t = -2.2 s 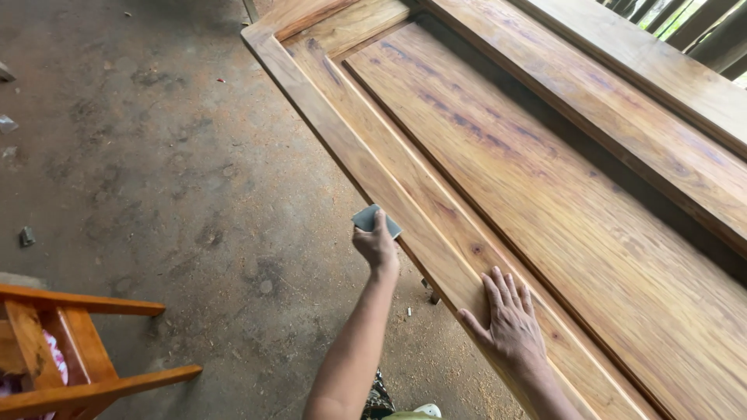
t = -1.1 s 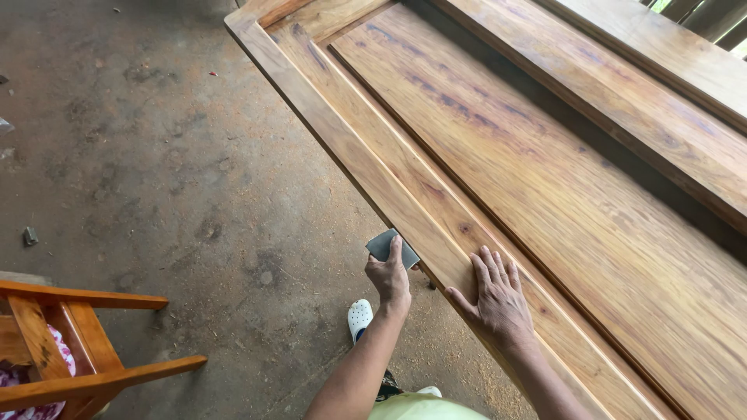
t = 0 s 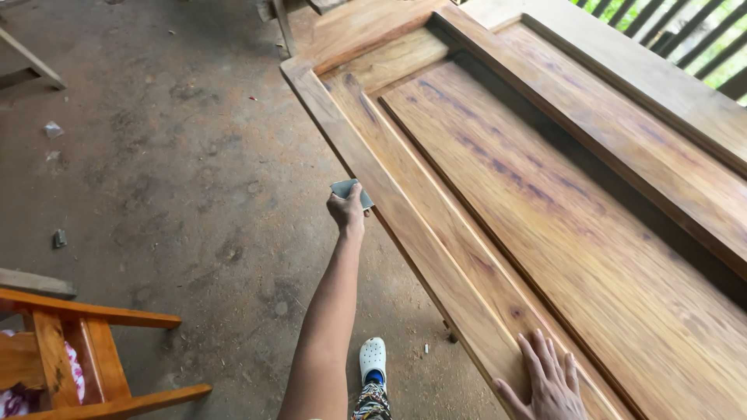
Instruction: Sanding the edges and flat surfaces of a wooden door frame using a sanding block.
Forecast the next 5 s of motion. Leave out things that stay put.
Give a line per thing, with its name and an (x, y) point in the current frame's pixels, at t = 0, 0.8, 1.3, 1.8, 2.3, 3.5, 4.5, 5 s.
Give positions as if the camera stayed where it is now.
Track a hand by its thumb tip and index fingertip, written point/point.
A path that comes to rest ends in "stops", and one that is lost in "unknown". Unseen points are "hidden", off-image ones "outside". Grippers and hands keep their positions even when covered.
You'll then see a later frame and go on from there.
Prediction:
gray sanding block: (351, 195) (376, 230) (348, 196) (361, 211) (341, 185) (323, 151) (313, 139) (351, 195)
left hand: (357, 185)/(353, 191) (379, 217)/(376, 222) (354, 187)/(352, 191) (364, 200)/(362, 204) (346, 176)/(344, 181) (327, 143)/(326, 148) (316, 132)/(316, 137) (355, 183)/(355, 189)
right hand: (496, 382)/(519, 334) (428, 259)/(439, 230) (428, 261)/(439, 230) (425, 257)/(438, 228) (426, 257)/(437, 229) (392, 216)/(410, 192) (369, 183)/(381, 159) (373, 185)/(386, 163)

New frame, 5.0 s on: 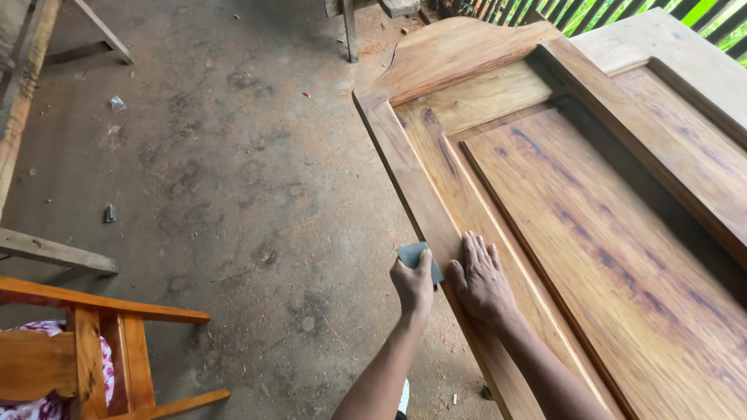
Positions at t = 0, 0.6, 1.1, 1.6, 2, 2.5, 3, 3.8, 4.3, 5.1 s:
gray sanding block: (419, 262) (363, 162) (355, 139) (340, 122) (360, 159) (337, 119) (359, 155) (352, 151) (333, 110) (348, 132)
left hand: (426, 251)/(424, 256) (368, 150)/(366, 154) (360, 131)/(361, 134) (343, 114)/(344, 117) (363, 147)/(364, 154) (341, 108)/(342, 115) (363, 144)/(361, 153) (358, 140)/(355, 146) (339, 100)/(337, 105) (350, 117)/(348, 123)
right hand: (451, 264)/(467, 234) (450, 272)/(464, 240) (441, 270)/(460, 240) (449, 291)/(464, 255) (419, 229)/(442, 201) (394, 177)/(415, 164) (394, 169)/(417, 155) (392, 172)/(415, 160) stops

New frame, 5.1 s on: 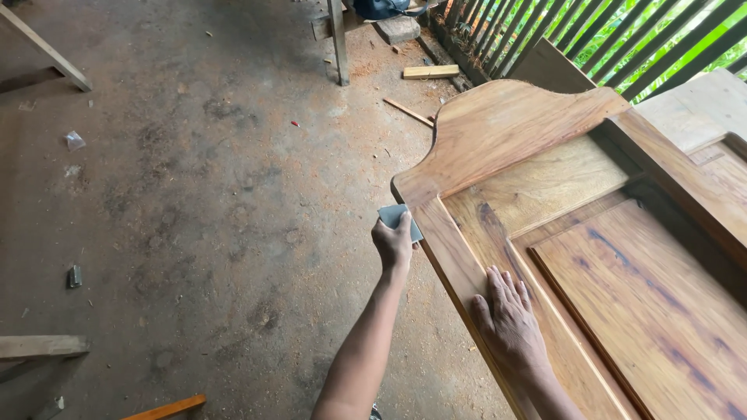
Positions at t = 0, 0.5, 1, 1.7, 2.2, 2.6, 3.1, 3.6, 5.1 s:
gray sanding block: (399, 224) (390, 215) (375, 190) (383, 206) (383, 209) (374, 185) (372, 188) (371, 188) (382, 202)
left hand: (402, 209)/(398, 212) (393, 200)/(392, 202) (381, 179)/(379, 180) (387, 192)/(384, 196) (389, 198)/(385, 200) (381, 179)/(376, 183) (379, 182)/(374, 183) (381, 182)/(375, 182) (390, 196)/(383, 198)
right hand: (475, 296)/(492, 270) (474, 297)/(491, 270) (470, 298)/(488, 270) (471, 299)/(489, 272) (473, 300)/(490, 272) (473, 300)/(491, 273) (467, 302)/(489, 272) (456, 313)/(489, 270) (472, 293)/(486, 265)

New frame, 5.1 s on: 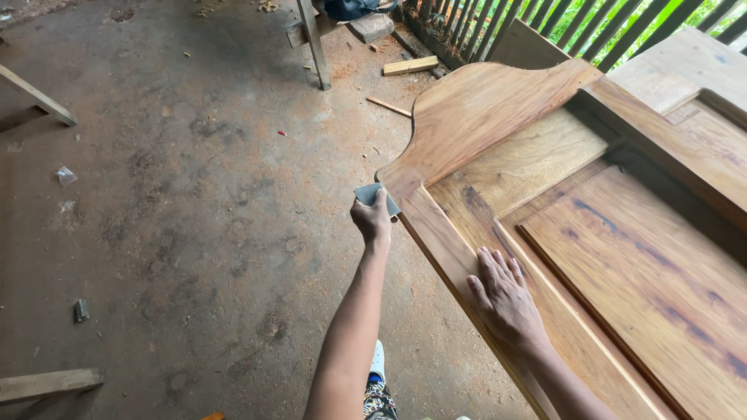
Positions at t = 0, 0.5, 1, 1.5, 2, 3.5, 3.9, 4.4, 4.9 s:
gray sanding block: (376, 199) (410, 247) (411, 263) (416, 270) (394, 228) (396, 230) (401, 282) (409, 254) (406, 265)
left hand: (383, 193)/(377, 196) (415, 232)/(411, 237) (418, 250)/(409, 251) (422, 255)/(414, 259) (401, 216)/(397, 223) (406, 220)/(403, 228) (404, 267)/(406, 275) (416, 245)/(412, 253) (410, 257)/(405, 261)
right hand: (471, 278)/(482, 250) (477, 279)/(480, 253) (476, 280)/(479, 254) (472, 275)/(477, 251) (473, 275)/(477, 247) (478, 276)/(483, 249) (473, 269)/(478, 246) (472, 270)/(475, 246) (457, 292)/(479, 248)

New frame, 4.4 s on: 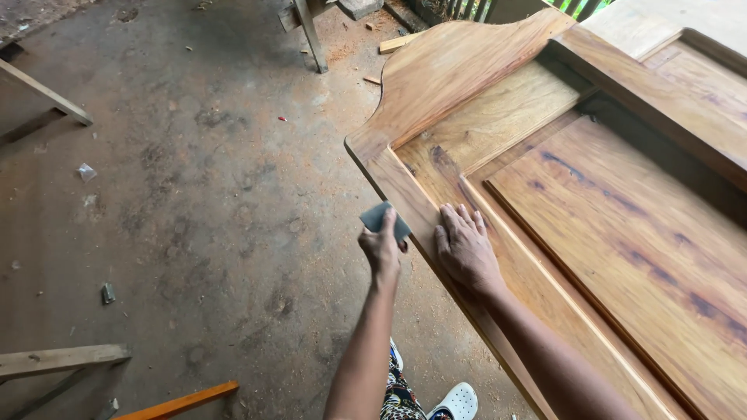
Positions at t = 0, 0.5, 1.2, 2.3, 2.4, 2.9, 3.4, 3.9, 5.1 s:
gray sanding block: (384, 222) (383, 233) (369, 241) (394, 253) (394, 253) (453, 327) (433, 297) (453, 326) (412, 275)
left hand: (390, 212)/(387, 220) (385, 225)/(383, 229) (375, 232)/(376, 236) (398, 241)/(396, 246) (397, 240)/(395, 245) (459, 319)/(458, 323) (438, 289)/(433, 292) (458, 316)/(451, 317) (416, 263)/(416, 267)
right hand: (437, 230)/(443, 207) (423, 252)/(447, 210) (513, 389)/(549, 337) (508, 382)/(542, 339) (512, 383)/(544, 340) (530, 377)/(548, 344) (547, 380)/(552, 347) (548, 381)/(550, 348) (536, 377)/(544, 340)

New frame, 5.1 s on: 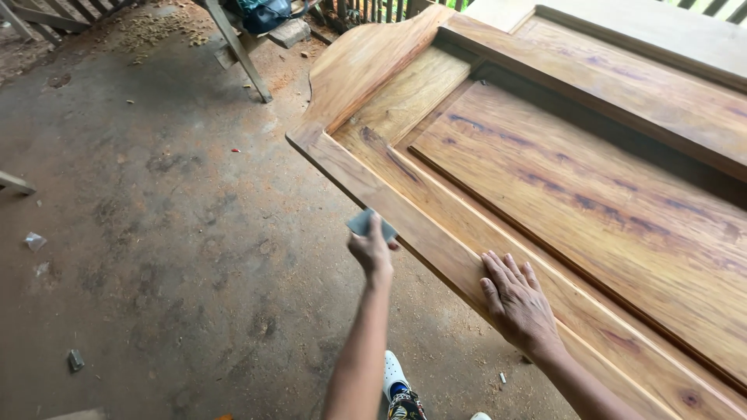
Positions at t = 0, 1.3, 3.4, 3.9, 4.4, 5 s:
gray sanding block: (371, 228) (393, 238) (497, 361) (521, 370) (544, 389) (459, 311)
left hand: (372, 215)/(374, 221) (399, 224)/(402, 241) (501, 351)/(492, 353) (525, 358)/(518, 357) (547, 375)/(544, 378) (463, 301)/(457, 303)
right hand: (484, 280)/(489, 252) (501, 280)/(495, 257) unknown

